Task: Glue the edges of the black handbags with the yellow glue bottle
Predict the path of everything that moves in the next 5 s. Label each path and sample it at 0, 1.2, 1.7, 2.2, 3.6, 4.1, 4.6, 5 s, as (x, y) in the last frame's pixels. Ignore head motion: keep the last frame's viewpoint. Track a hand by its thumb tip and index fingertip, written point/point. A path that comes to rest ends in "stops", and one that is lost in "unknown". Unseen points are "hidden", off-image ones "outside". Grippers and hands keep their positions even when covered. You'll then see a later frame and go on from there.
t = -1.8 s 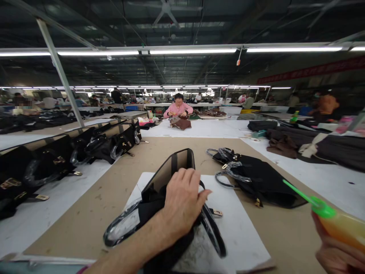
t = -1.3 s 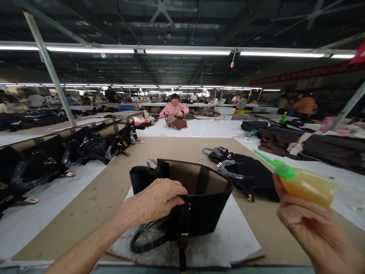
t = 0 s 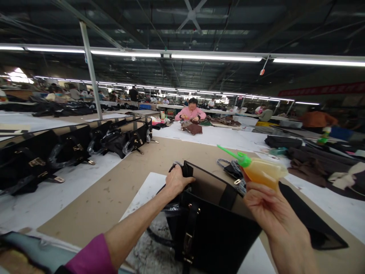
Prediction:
yellow glue bottle with green nozzle: (262, 171) (289, 219) (290, 229) (274, 207) (258, 212) (251, 226) (248, 249) (246, 262)
black handbag with gold clasp: (208, 225) (164, 208) (170, 219) (168, 225) (167, 228) (168, 231) stops
left hand: (193, 180)/(181, 172) (190, 161)/(190, 161) (198, 176)/(201, 176) (199, 180)/(201, 182) (197, 189)/(200, 190) stops
right hand: (257, 183)/(252, 170) (324, 231)/(288, 214) (301, 243)/(292, 229) (279, 217)/(277, 203) (260, 216)/(256, 208) (255, 230)/(250, 222) (251, 257)/(246, 245) (249, 267)/(244, 255)

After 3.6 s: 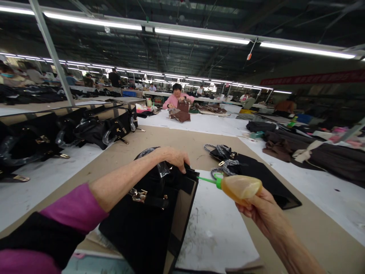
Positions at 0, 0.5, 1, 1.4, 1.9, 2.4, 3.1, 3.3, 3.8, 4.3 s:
yellow glue bottle with green nozzle: (240, 188) (233, 201) (229, 220) (226, 232) (230, 224) (217, 246) (222, 225) (218, 207) (202, 195) (198, 206)
black handbag with gold clasp: (153, 213) (154, 216) (156, 215) (156, 216) (157, 217) (156, 211) (155, 183) (150, 169) (144, 175) (139, 185)
left hand: (183, 173)/(186, 174) (183, 174)/(186, 175) (183, 175)/(187, 176) (183, 175)/(187, 176) (184, 177)/(187, 177) (183, 178)/(185, 178) (177, 154)/(177, 153) (172, 156)/(172, 156) (164, 177)/(165, 175) (161, 186)/(162, 184)
right hand: (242, 192)/(238, 185) (236, 205)/(232, 198) (232, 227)/(227, 217) (229, 235)/(225, 226) (229, 230)/(227, 221) (219, 248)/(215, 239) (229, 232)/(226, 220) (221, 211)/(220, 202) (203, 195)/(200, 190) (199, 208)/(195, 201)

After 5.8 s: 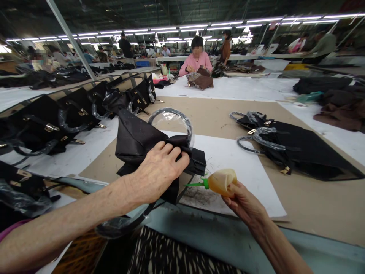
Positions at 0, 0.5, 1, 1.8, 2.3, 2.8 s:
yellow glue bottle with green nozzle: (221, 183) (221, 195) (226, 196) (227, 205) (226, 201) (226, 207)
right hand: (226, 184)/(223, 177) (227, 199)/(222, 192) (233, 197)/(229, 192) (234, 208)/(227, 201) (229, 204)/(225, 196) (231, 209)/(224, 203)

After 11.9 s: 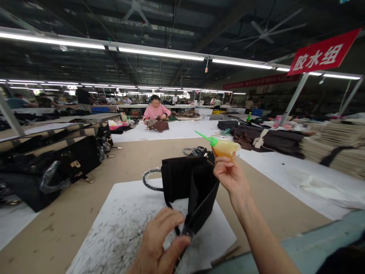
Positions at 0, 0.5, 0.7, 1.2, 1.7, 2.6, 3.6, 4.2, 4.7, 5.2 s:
yellow glue bottle with green nozzle: (225, 149) (221, 148) (219, 148) (215, 147) (218, 149) (215, 156) (233, 180) (242, 188) (241, 175) (244, 171)
black handbag with gold clasp: (188, 190) (184, 192) (183, 193) (180, 195) (186, 192) (186, 192) (175, 193) (168, 206) (167, 212) (171, 211)

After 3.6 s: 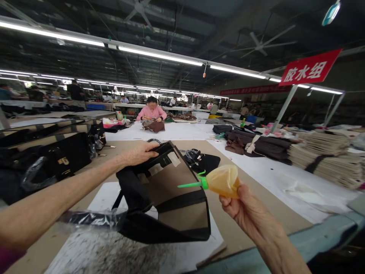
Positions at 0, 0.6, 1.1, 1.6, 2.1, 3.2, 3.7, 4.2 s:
yellow glue bottle with green nozzle: (221, 182) (230, 190) (231, 178) (234, 174) (231, 181) (227, 225) (223, 231) (208, 207)
black handbag with gold clasp: (165, 194) (157, 206) (157, 213) (161, 212) (161, 217) (167, 213) (164, 209) (144, 210)
left hand: (157, 153)/(160, 152) (160, 157)/(167, 158) (170, 168)/(176, 171) (175, 171)/(181, 174) (176, 172)/(184, 174) (181, 177)/(187, 180) (177, 174)/(185, 178) (152, 179)/(162, 179)
right hand: (239, 186)/(224, 176) (233, 197)/(231, 191) (234, 182)/(231, 174) (237, 176)/(230, 164) (234, 182)/(228, 171) (230, 227)/(222, 217) (226, 233)/(217, 222) (211, 207)/(207, 204)

